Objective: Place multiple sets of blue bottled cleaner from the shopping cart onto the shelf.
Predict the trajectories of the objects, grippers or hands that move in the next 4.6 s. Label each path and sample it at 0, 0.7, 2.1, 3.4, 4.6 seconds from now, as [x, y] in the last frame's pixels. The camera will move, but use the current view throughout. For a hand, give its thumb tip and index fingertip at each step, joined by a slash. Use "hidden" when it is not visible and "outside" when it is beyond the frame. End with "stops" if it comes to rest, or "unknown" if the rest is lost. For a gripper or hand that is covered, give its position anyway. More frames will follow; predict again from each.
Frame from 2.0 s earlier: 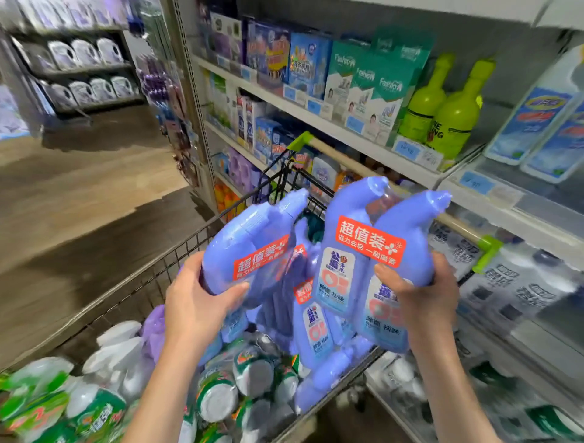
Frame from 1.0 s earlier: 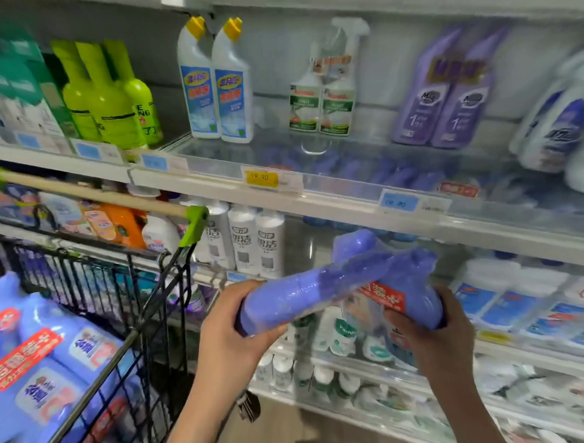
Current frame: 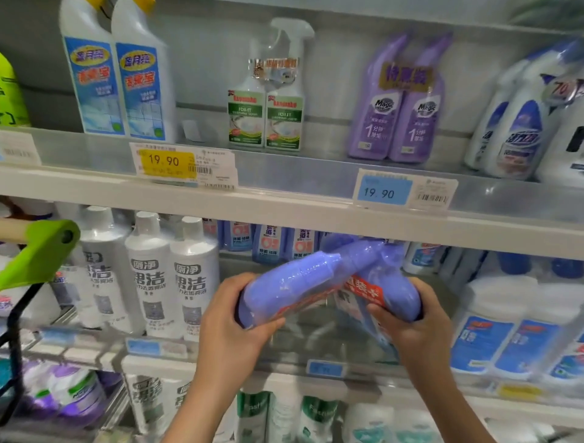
blue cleaner twin pack with red label: [308, 282] [318, 298] [295, 259] [294, 240] [295, 234]
blue cleaner twin pack with red label: [374, 294] [384, 298] [373, 270] [366, 245] [364, 243]
left hand: [283, 322]/[269, 285] [298, 307]/[286, 272] [278, 280]/[260, 264] [276, 260]/[267, 246] [284, 264]/[264, 245]
right hand: [367, 307]/[391, 284] [388, 291]/[411, 274] [380, 303]/[400, 286] [374, 269]/[389, 255] [357, 269]/[387, 260]

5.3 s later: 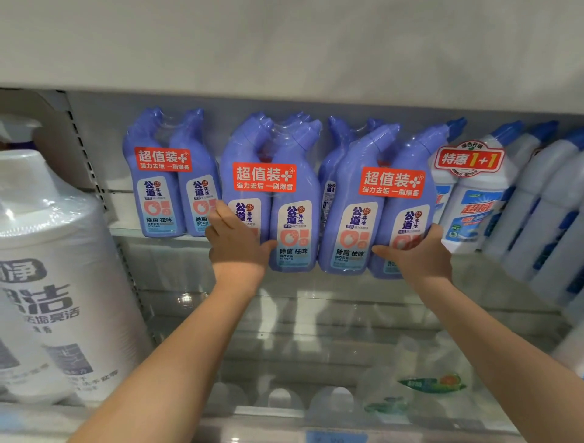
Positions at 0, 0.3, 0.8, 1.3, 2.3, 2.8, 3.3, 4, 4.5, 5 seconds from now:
blue cleaner twin pack with red label: [271, 195] [271, 195] [270, 197] [218, 190] stops
blue cleaner twin pack with red label: [381, 202] [383, 203] [387, 204] [431, 163] stops
left hand: [276, 237]/[214, 200] [277, 236]/[211, 200] [276, 249]/[230, 222] [281, 300]/[274, 308] unknown
right hand: [374, 245]/[413, 231] [374, 248]/[412, 230] [379, 254]/[401, 240] [352, 301]/[358, 309] unknown

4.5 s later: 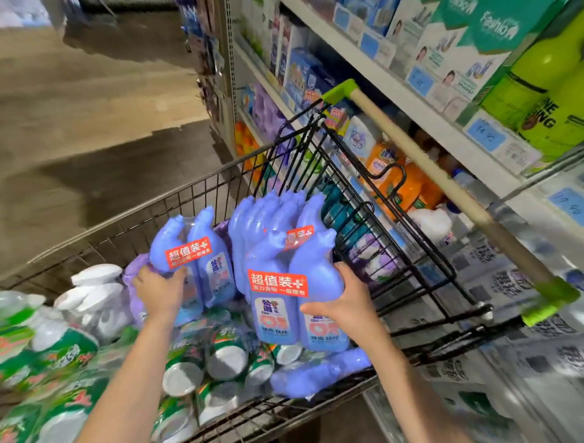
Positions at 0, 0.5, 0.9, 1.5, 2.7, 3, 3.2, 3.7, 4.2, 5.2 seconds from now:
blue cleaner twin pack with red label: [295, 294] [291, 304] [302, 298] [428, 335] outside outside outside outside outside outside
blue cleaner twin pack with red label: [192, 266] [196, 269] [201, 266] [248, 269] outside outside outside outside outside outside
left hand: [185, 270]/[165, 274] [195, 277]/[174, 266] [198, 281]/[173, 270] [225, 301]/[195, 265] outside outside outside outside outside outside
right hand: [302, 309]/[323, 280] [304, 322]/[321, 289] [312, 317]/[334, 288] [417, 362]/[468, 314] outside outside outside outside outside outside

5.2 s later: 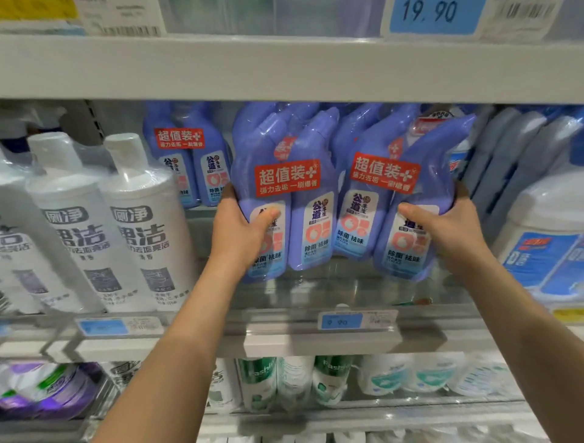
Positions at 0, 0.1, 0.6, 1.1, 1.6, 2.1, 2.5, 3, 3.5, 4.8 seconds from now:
blue cleaner twin pack with red label: [392, 196] [394, 196] [395, 193] [383, 178] [379, 175] [375, 172] [375, 172] [377, 170] [407, 118] [407, 118]
blue cleaner twin pack with red label: [286, 195] [287, 195] [285, 189] [279, 179] [276, 174] [274, 171] [272, 170] [274, 169] [272, 194] [272, 194]
left hand: [275, 207]/[252, 184] [280, 217]/[254, 191] [273, 236]/[247, 208] [269, 221]/[238, 190] [266, 215]/[236, 188] [272, 218]/[231, 183] [270, 217]/[230, 185] [278, 227]/[246, 222] [292, 260]/[289, 267] unknown
right hand: [402, 206]/[424, 183] [393, 222]/[416, 203] [391, 246]/[420, 234] [388, 233]/[405, 215] [376, 234]/[404, 210] [372, 227]/[404, 209] [369, 226]/[403, 209] [366, 230]/[391, 213] [358, 263]/[357, 260] unknown

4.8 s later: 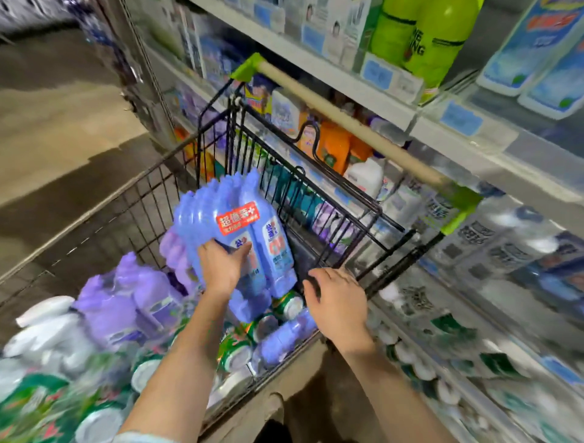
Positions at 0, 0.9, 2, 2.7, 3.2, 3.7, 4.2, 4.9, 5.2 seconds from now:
blue cleaner twin pack with red label: [251, 242] [261, 247] [313, 224] outside outside outside outside outside outside
blue cleaner twin pack with red label: hidden [210, 217] [219, 234] [433, 321] outside outside outside outside outside
left hand: [248, 243]/[232, 256] [244, 250]/[242, 242] [214, 243]/[196, 246] [369, 344]/[343, 344] outside [582, 362]/outside [567, 348]/[582, 338] [573, 311]/[581, 289] [560, 288]/[571, 279]
right hand: [307, 284]/[311, 288] [277, 243]/[283, 223] [312, 219]/[339, 209] outside outside outside outside outside outside

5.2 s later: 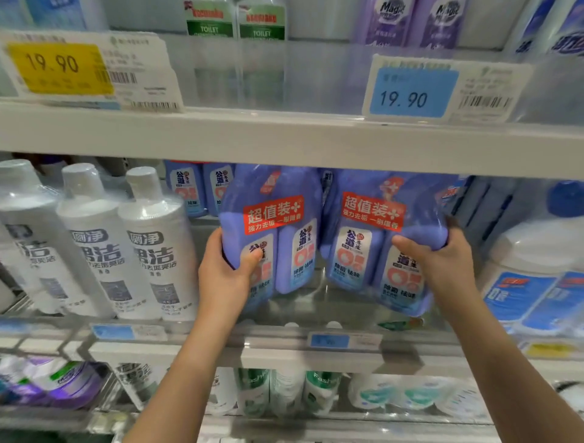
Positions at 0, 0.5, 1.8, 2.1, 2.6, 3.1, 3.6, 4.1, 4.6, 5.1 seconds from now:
blue cleaner twin pack with red label: [383, 237] [383, 237] [376, 223] [374, 222] [373, 223] [369, 245] [369, 245] hidden hidden hidden
blue cleaner twin pack with red label: [272, 233] [272, 227] [272, 216] [270, 216] [270, 217] [268, 232] [268, 232] hidden hidden hidden
left hand: [257, 250]/[247, 233] [264, 270]/[231, 244] [257, 256]/[222, 214] [256, 254]/[222, 215] [275, 256]/[231, 240] [232, 318]/[239, 317] unknown
right hand: [395, 238]/[418, 222] [379, 258]/[434, 239] [373, 260]/[415, 237] [372, 261]/[408, 236] [367, 263]/[399, 245] [316, 321]/[314, 323] unknown

